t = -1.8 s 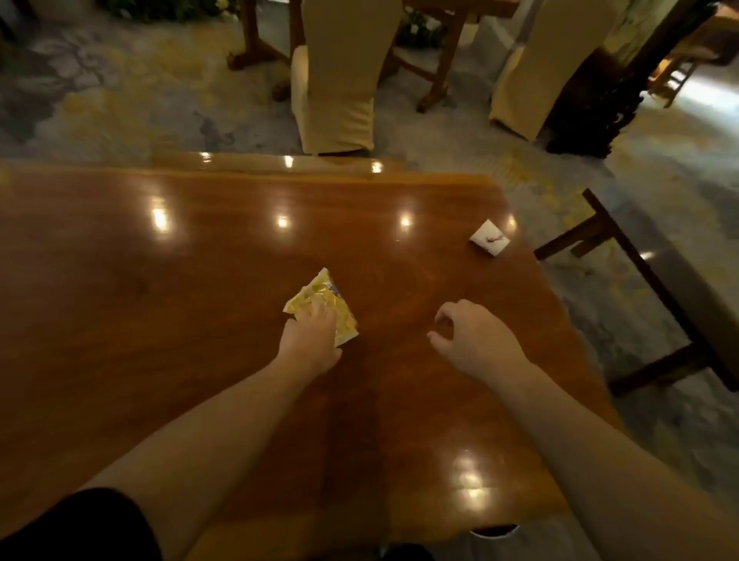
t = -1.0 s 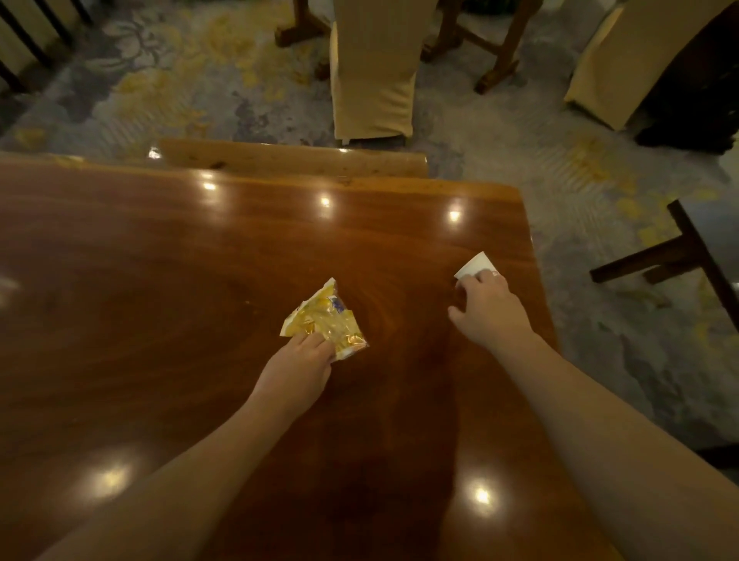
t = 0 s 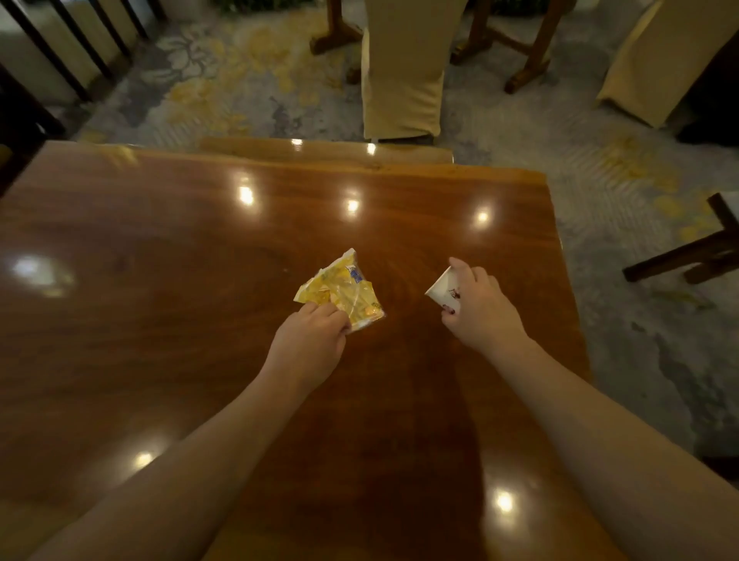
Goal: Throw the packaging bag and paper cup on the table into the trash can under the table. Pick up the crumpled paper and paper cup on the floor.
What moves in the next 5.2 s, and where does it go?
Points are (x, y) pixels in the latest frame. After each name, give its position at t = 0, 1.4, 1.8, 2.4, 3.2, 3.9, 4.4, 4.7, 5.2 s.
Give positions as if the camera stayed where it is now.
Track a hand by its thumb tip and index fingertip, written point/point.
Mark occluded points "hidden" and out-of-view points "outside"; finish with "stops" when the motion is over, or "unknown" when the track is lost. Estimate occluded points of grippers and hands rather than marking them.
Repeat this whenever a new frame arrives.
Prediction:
yellow packaging bag: (342, 294) outside outside outside outside (456, 553) hidden hidden hidden
white paper cup with red print: (449, 290) outside outside outside hidden hidden hidden hidden hidden
left hand: (346, 326)/(348, 326) outside outside outside outside outside outside outside unknown
right hand: (445, 313)/(455, 258) outside outside outside outside outside/(454, 560) outside outside outside

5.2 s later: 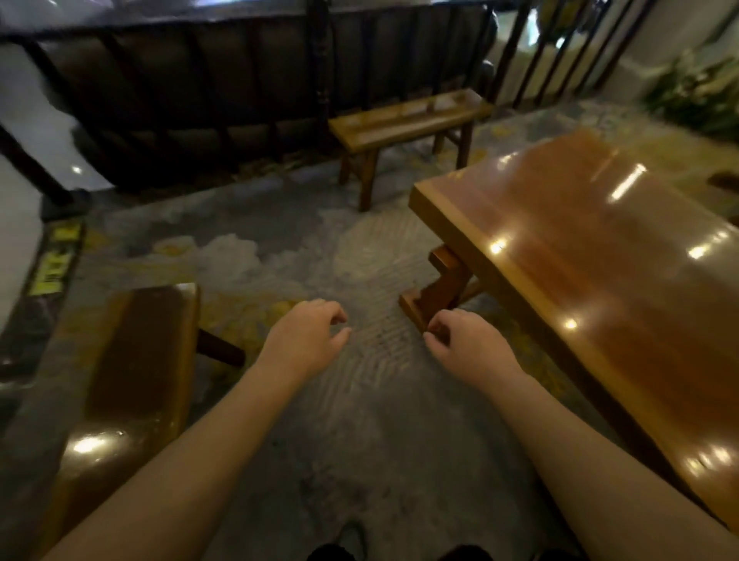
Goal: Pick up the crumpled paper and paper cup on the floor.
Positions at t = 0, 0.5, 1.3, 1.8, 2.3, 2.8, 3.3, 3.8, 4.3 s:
crumpled white paper: hidden (432, 201) (432, 201) (432, 201) (432, 201) (432, 201) (437, 202) (463, 154) (524, 77)
left hand: (350, 329)/(343, 322) (301, 211)/(297, 208) (361, 99)/(360, 99) (420, 98)/(419, 98) (456, 133)/(454, 135) (436, 189)/(441, 192) (436, 198)/(436, 200) (461, 153)/(458, 152) (521, 77)/(519, 78)
right hand: (425, 336)/(428, 329) (358, 218)/(364, 217) (390, 102)/(394, 108) (442, 98)/(444, 104) (473, 141)/(473, 147) (448, 208)/(455, 210) (438, 218)/(450, 216) (464, 180)/(466, 185) (535, 88)/(536, 93)

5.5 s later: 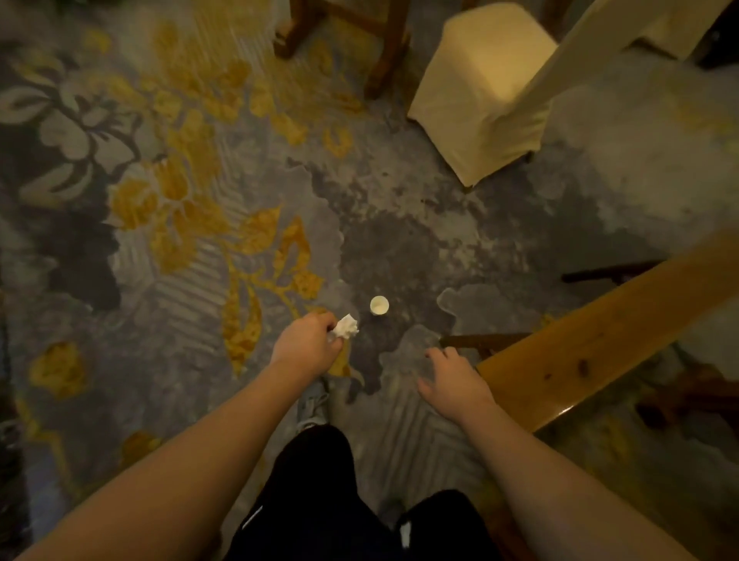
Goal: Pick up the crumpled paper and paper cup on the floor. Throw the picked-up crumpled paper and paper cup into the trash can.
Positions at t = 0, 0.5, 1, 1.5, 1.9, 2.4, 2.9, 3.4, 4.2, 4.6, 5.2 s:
crumpled white paper: (345, 327) (339, 302) (341, 317) (325, 272) (358, 197) (608, 229) outside hidden hidden hidden hidden
white paper cup with dark stripe: (379, 305) (379, 305) (375, 309) (369, 291) (431, 229) (737, 369) hidden hidden hidden hidden hidden
left hand: (339, 336)/(331, 341) (336, 308)/(331, 309) (340, 319)/(337, 320) (323, 275)/(320, 275) (352, 206)/(346, 205) (588, 238)/(585, 234) outside unknown
right hand: (416, 378)/(427, 355) (376, 321)/(383, 297) (378, 322)/(373, 301) (367, 303)/(372, 279) (420, 242)/(439, 210) (684, 376)/outside unknown

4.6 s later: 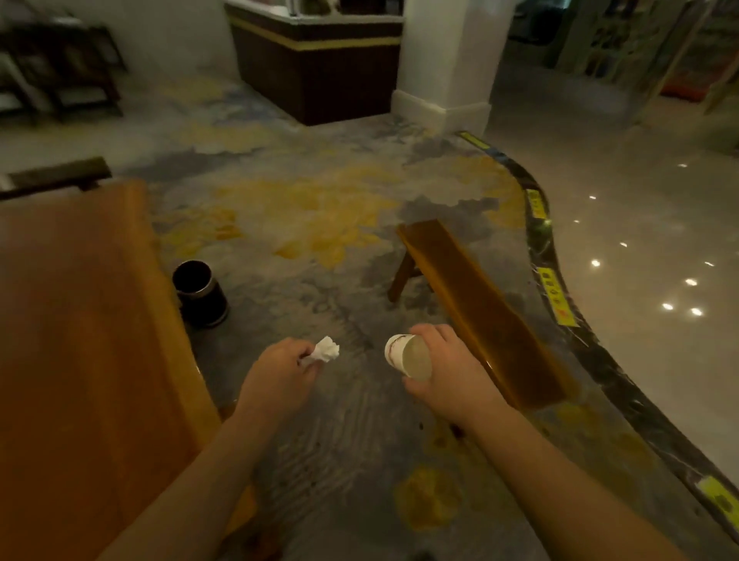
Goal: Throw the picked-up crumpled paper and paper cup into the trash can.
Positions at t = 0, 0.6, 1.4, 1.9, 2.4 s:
crumpled white paper: (324, 350) (257, 266) (202, 197) (194, 207) (196, 257)
white paper cup with dark stripe: (408, 355) (323, 252) (237, 180) (211, 190) (206, 244)
left hand: (320, 360)/(314, 364) (259, 273)/(254, 271) (202, 199)/(200, 201) (200, 208)/(197, 209) (198, 259)/(196, 259)
right hand: (402, 379)/(410, 328) (330, 265)/(319, 236) (242, 187)/(231, 171) (218, 194)/(206, 188) (206, 246)/(203, 240)

